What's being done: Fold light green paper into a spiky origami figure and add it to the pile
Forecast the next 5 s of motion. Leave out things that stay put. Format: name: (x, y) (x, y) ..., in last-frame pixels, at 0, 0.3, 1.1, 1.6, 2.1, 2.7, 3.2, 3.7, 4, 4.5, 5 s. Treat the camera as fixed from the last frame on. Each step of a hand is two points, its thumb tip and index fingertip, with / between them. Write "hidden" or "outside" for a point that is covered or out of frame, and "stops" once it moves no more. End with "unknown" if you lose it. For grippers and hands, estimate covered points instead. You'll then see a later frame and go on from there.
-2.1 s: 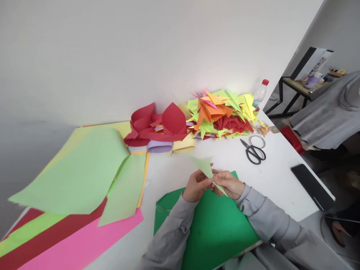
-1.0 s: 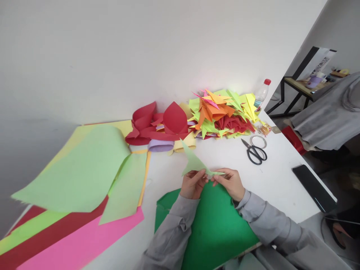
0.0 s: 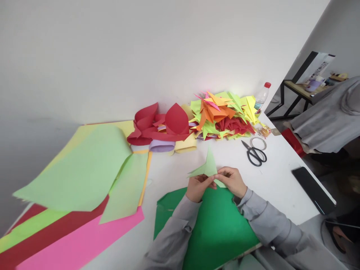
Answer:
light green origami figure: (209, 169) (212, 168) (215, 174) (218, 189) (217, 187) (217, 187) (220, 188) (220, 185) (219, 189) stops
left hand: (218, 177)/(212, 181) (214, 173)/(211, 183) (212, 175)/(206, 177) (200, 190)/(199, 186) (211, 194)/(214, 180) (210, 193)/(216, 187) (211, 192)/(215, 196) (217, 189)/(217, 196) (217, 198)/(215, 203) (208, 201)/(209, 202) (205, 199)/(208, 201)
right hand: (214, 176)/(216, 177) (216, 174)/(219, 178) (218, 175)/(219, 178) (218, 190)/(223, 186) (220, 190)/(220, 186) (219, 189)/(225, 191) (223, 188)/(224, 191) (223, 189)/(225, 192) (225, 192)/(226, 195) (224, 194)/(220, 196) (222, 195)/(218, 196)

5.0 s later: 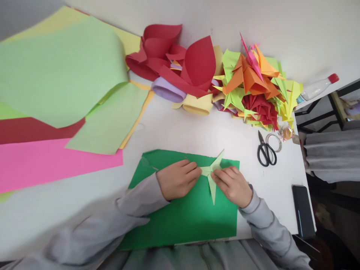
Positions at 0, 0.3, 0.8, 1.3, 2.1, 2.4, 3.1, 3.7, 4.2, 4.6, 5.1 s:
left hand: (197, 176)/(198, 177) (194, 175)/(198, 173) (194, 175)/(195, 175) (191, 167)/(194, 166) (206, 193)/(209, 176) (208, 195)/(207, 175) (206, 194)/(201, 171) (205, 193)/(201, 167) (207, 192)/(206, 170) (207, 192)/(202, 169) (203, 188)/(194, 164)

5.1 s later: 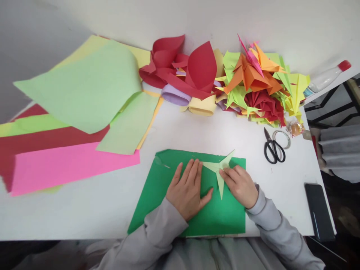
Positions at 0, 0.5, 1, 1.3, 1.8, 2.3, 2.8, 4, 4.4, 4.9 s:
left hand: (210, 185)/(202, 162) (208, 184)/(204, 163) (219, 190)/(220, 171) (219, 190)/(220, 170) (216, 179)/(221, 170) (215, 180)/(221, 171) (219, 183)/(221, 171) (220, 188)/(220, 172) (219, 192)/(219, 174) (221, 193)/(220, 172)
right hand: (224, 177)/(219, 172) (224, 177)/(219, 173) (227, 176)/(221, 172) (228, 175)/(225, 171) (230, 173)/(226, 173) (231, 177)/(227, 171) (242, 178)/(233, 169) (232, 183)/(227, 175) (232, 184)/(224, 172) (227, 184)/(222, 172)

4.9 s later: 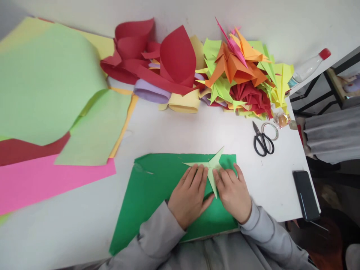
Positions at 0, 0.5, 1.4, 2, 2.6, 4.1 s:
left hand: (213, 192)/(210, 170) (214, 193)/(211, 170) (213, 191)/(200, 169) (208, 190)/(194, 166) (210, 190)/(203, 167) (199, 184)/(192, 163)

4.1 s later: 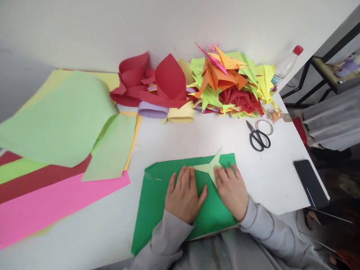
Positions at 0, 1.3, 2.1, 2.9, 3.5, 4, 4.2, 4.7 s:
left hand: (203, 184)/(194, 166) (216, 185)/(216, 170) (216, 185)/(216, 169) (217, 185)/(215, 170) (217, 184)/(218, 170) (218, 184)/(220, 171) (219, 184)/(221, 172) (220, 184)/(221, 175)
right hand: (219, 178)/(214, 168) (223, 181)/(217, 171) (221, 175)/(220, 176) (222, 180)/(217, 175) (224, 174)/(219, 170) (235, 169)/(222, 168) (234, 168)/(221, 169) (222, 171)/(222, 174)

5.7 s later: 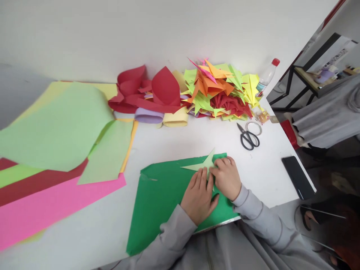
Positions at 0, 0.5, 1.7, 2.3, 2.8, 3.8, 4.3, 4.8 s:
left hand: (217, 192)/(212, 173) (212, 191)/(211, 172) (214, 186)/(213, 174) (214, 194)/(210, 173) (198, 186)/(191, 167) (187, 180)/(184, 167) (183, 178)/(182, 168) (204, 172)/(203, 163)
right hand: (212, 171)/(210, 172) (209, 172)/(208, 173) (211, 172)/(210, 178) (209, 177)/(207, 172) (201, 183)/(205, 170) (201, 184)/(205, 169) (201, 185)/(205, 169) (204, 183)/(208, 170)

